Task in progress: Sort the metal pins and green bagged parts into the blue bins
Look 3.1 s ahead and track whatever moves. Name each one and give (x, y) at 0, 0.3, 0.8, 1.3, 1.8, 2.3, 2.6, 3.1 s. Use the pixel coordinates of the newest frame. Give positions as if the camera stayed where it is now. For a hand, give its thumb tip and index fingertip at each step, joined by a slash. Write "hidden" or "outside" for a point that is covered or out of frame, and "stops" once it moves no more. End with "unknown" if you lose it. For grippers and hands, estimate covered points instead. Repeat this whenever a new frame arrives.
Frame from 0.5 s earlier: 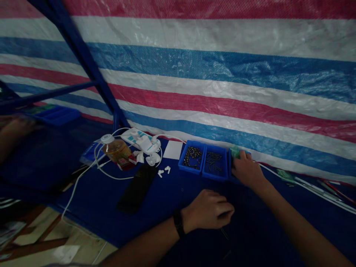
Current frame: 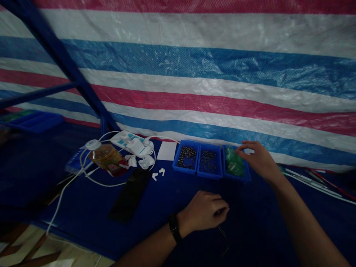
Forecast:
single thin metal pin: (222, 231) (222, 231) (222, 227) (224, 212) (214, 156) hidden hidden hidden
single thin metal pin: (225, 252) (225, 252) (232, 238) (240, 221) (250, 200) (247, 156) hidden hidden
left hand: (225, 210)/(226, 213) (226, 212)/(227, 211) (220, 227)/(223, 224) (221, 213)/(222, 214) (210, 157)/(212, 159) (208, 133)/(211, 134) (198, 134)/(200, 138) (209, 175)/(211, 163)
right hand: (238, 151)/(236, 151) (226, 150)/(223, 150) unknown

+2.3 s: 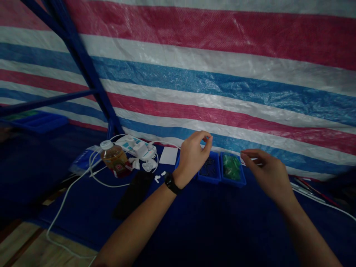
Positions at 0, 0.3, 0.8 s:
left hand: (210, 137)/(213, 138) (203, 137)/(204, 140) (208, 177)/(210, 166)
right hand: (241, 155)/(241, 154) (261, 184)/(261, 186) (234, 183)/(235, 176)

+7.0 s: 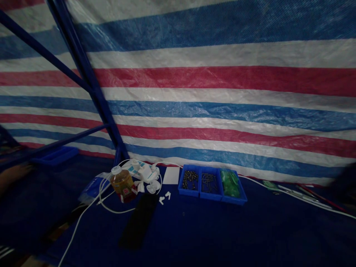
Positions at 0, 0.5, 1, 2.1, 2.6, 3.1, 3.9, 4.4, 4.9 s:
bunch of green bagged parts: (230, 183) (230, 183) (230, 183) (228, 187) (228, 189) (229, 190) (230, 191) (233, 178) (271, 218)

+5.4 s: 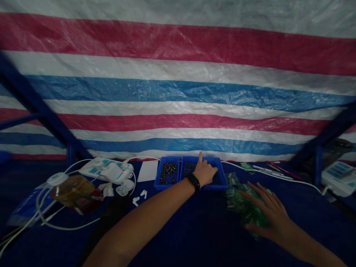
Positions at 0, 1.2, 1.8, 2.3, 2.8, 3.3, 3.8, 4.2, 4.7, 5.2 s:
blue plastic bin: (189, 168) (189, 168) (189, 168) (191, 175) (192, 183) (191, 189) (197, 194) (208, 208) (180, 180) (194, 175)
bunch of green bagged parts: (246, 204) (246, 208) (256, 209) stops
bunch of long thin metal pins: (188, 169) (188, 169) (188, 169) (191, 175) (193, 189) (192, 199) (198, 201) (206, 226) hidden hidden
left hand: (210, 176)/(213, 172) (260, 247)/(260, 213) (187, 168)/(187, 165) (187, 194)/(188, 189) (182, 210)/(187, 206) (183, 208)/(184, 196) (198, 225)/(186, 209) (203, 239)/(194, 218) (179, 195)/(173, 190) (189, 169)/(183, 180)
right hand: (247, 220)/(241, 194) (250, 200)/(247, 189) (221, 186)/(216, 177) (208, 193)/(205, 182) (206, 207)/(199, 205) (210, 216)/(202, 215) (195, 233)/(215, 205) (196, 232)/(213, 206) (197, 232)/(199, 216) (201, 232)/(197, 223)

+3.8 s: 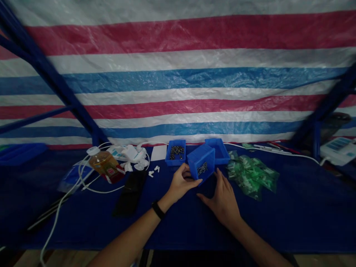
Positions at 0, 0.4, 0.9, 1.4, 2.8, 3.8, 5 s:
blue plastic bin: (176, 152) (176, 152) (176, 152) (176, 152) (176, 152) (178, 160) (203, 172)
blue plastic bin: (201, 162) (210, 174) (185, 151) (198, 150) stops
bunch of long thin metal pins: (202, 169) (209, 194) hidden hidden (216, 199) stops
bunch of round-headed metal pins: (177, 152) (177, 152) (177, 152) (177, 152) (177, 152) (177, 160) (208, 192)
left hand: (202, 181)/(193, 173) (206, 191)/(199, 178) (186, 159)/(181, 159) (193, 144)/(189, 154) (189, 165)/(197, 161) (173, 160)/(174, 161) (199, 191)/(196, 193)
right hand: (201, 192)/(217, 170) (201, 192)/(215, 172) (202, 191)/(204, 181) (205, 191)/(202, 185) (211, 162)/(205, 158) (212, 161)/(206, 156) (202, 197)/(210, 176)

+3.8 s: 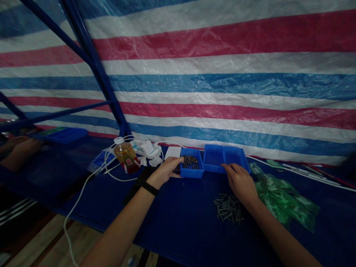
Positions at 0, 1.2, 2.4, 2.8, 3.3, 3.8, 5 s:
blue plastic bin: (191, 162) (218, 180) (192, 155) (192, 157) (196, 157) stops
bunch of round-headed metal pins: (190, 162) (220, 204) (213, 201) (217, 200) (217, 200) (217, 200) hidden
left hand: (186, 161)/(187, 162) (210, 199)/(207, 201) (182, 151)/(185, 149) (188, 166)/(188, 162) (189, 165)/(190, 163) (190, 167)/(191, 164) (228, 236)/(229, 185)
right hand: (229, 170)/(222, 164) (212, 208)/(224, 186) (212, 187)/(209, 182) (224, 179)/(220, 175) (229, 174)/(223, 167) (231, 173)/(225, 163) (215, 198)/(208, 191)

